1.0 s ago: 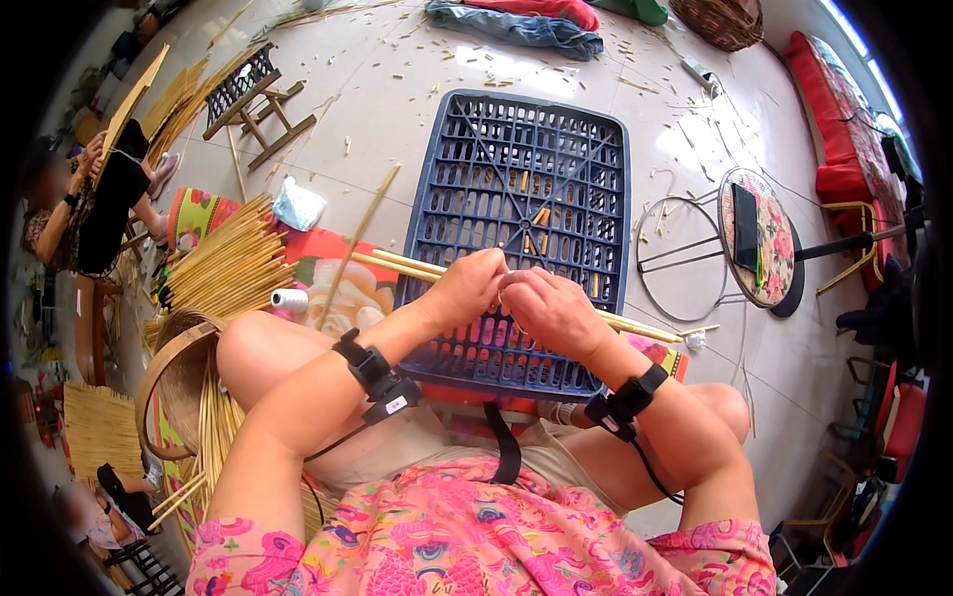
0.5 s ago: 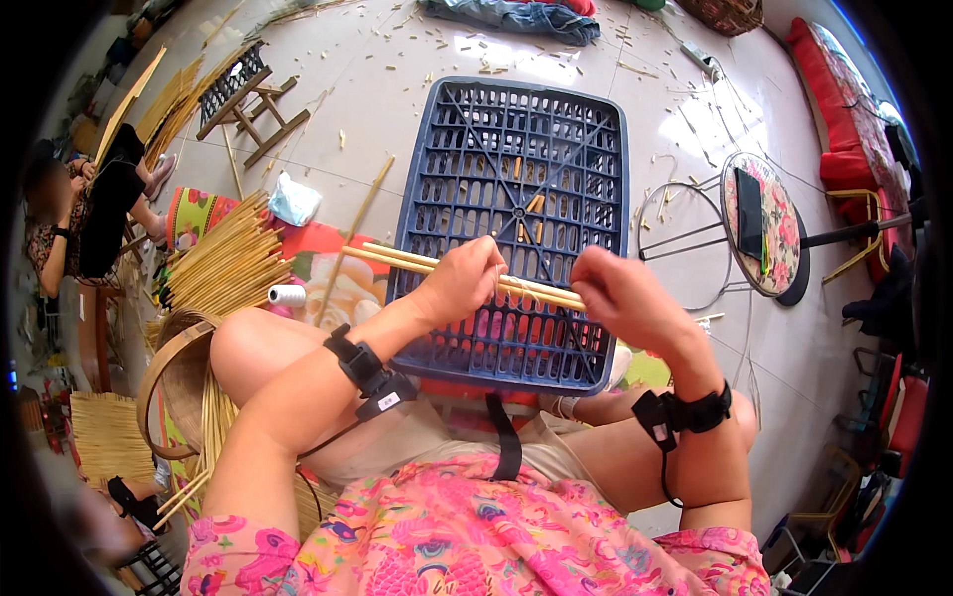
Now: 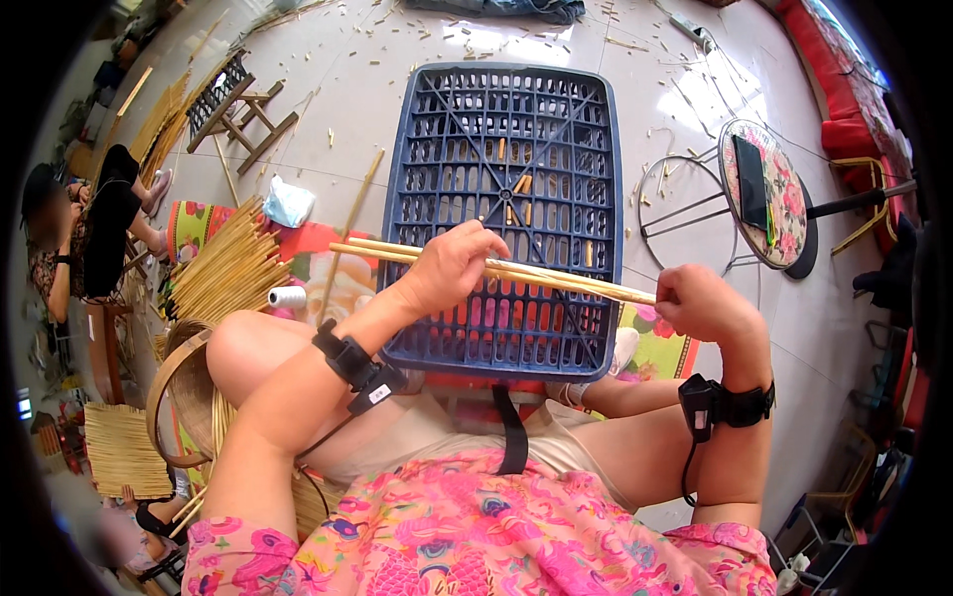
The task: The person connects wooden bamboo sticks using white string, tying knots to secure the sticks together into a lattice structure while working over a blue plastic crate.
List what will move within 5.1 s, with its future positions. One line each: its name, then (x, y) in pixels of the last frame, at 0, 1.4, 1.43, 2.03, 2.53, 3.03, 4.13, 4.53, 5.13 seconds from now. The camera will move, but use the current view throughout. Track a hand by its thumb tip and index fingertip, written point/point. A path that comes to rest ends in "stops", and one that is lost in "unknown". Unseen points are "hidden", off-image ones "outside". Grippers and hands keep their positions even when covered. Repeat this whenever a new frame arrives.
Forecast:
white string: (569, 282) (623, 234) (624, 230) (616, 225) (624, 211) (615, 215) (512, 332) (514, 328) (511, 322)
left hand: (481, 254)/(498, 251) (502, 275)/(491, 266) (503, 275)/(493, 266) (501, 276)/(497, 250) (504, 275)/(499, 257) (499, 251)/(494, 250) stops
right hand: (663, 309)/(665, 309) (819, 183)/(800, 167) (809, 171)/(788, 151) (782, 151)/(762, 136) (798, 155)/(782, 140) (812, 162)/(793, 142) (537, 254)/(534, 250) (519, 263)/(511, 248) (511, 274)/(499, 267)

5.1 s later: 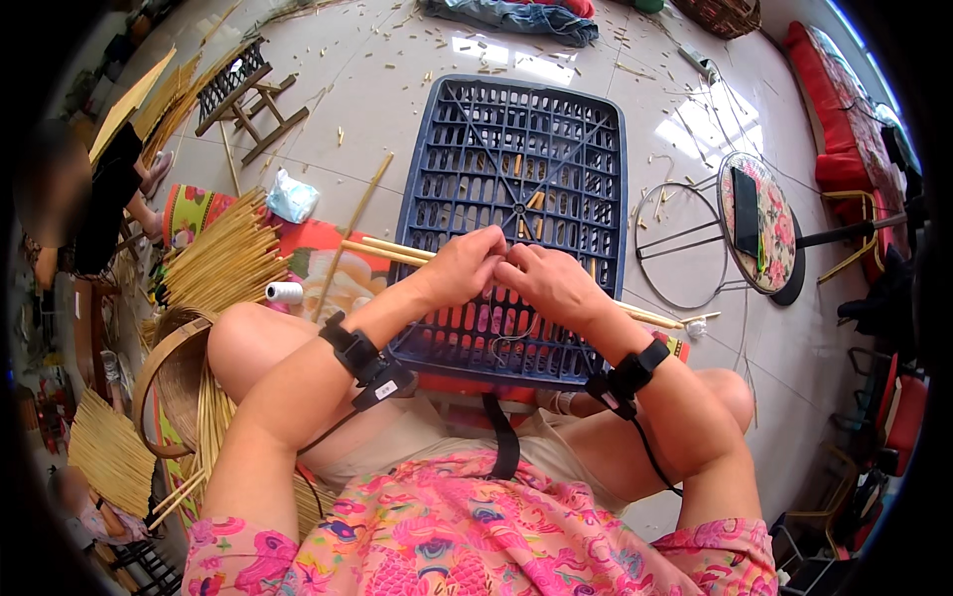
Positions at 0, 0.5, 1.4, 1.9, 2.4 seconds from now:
white string: (514, 331) (538, 295) (573, 305) (585, 305) (606, 314)
left hand: (499, 260)/(498, 258) (495, 257)/(493, 252) (494, 276)/(497, 274) (503, 280)/(496, 275) (508, 281)/(499, 276)
right hand: (517, 284)/(505, 277) (572, 303)/(577, 309) (650, 334)/(647, 335) (718, 344)/(719, 327) (818, 373)/(810, 317)

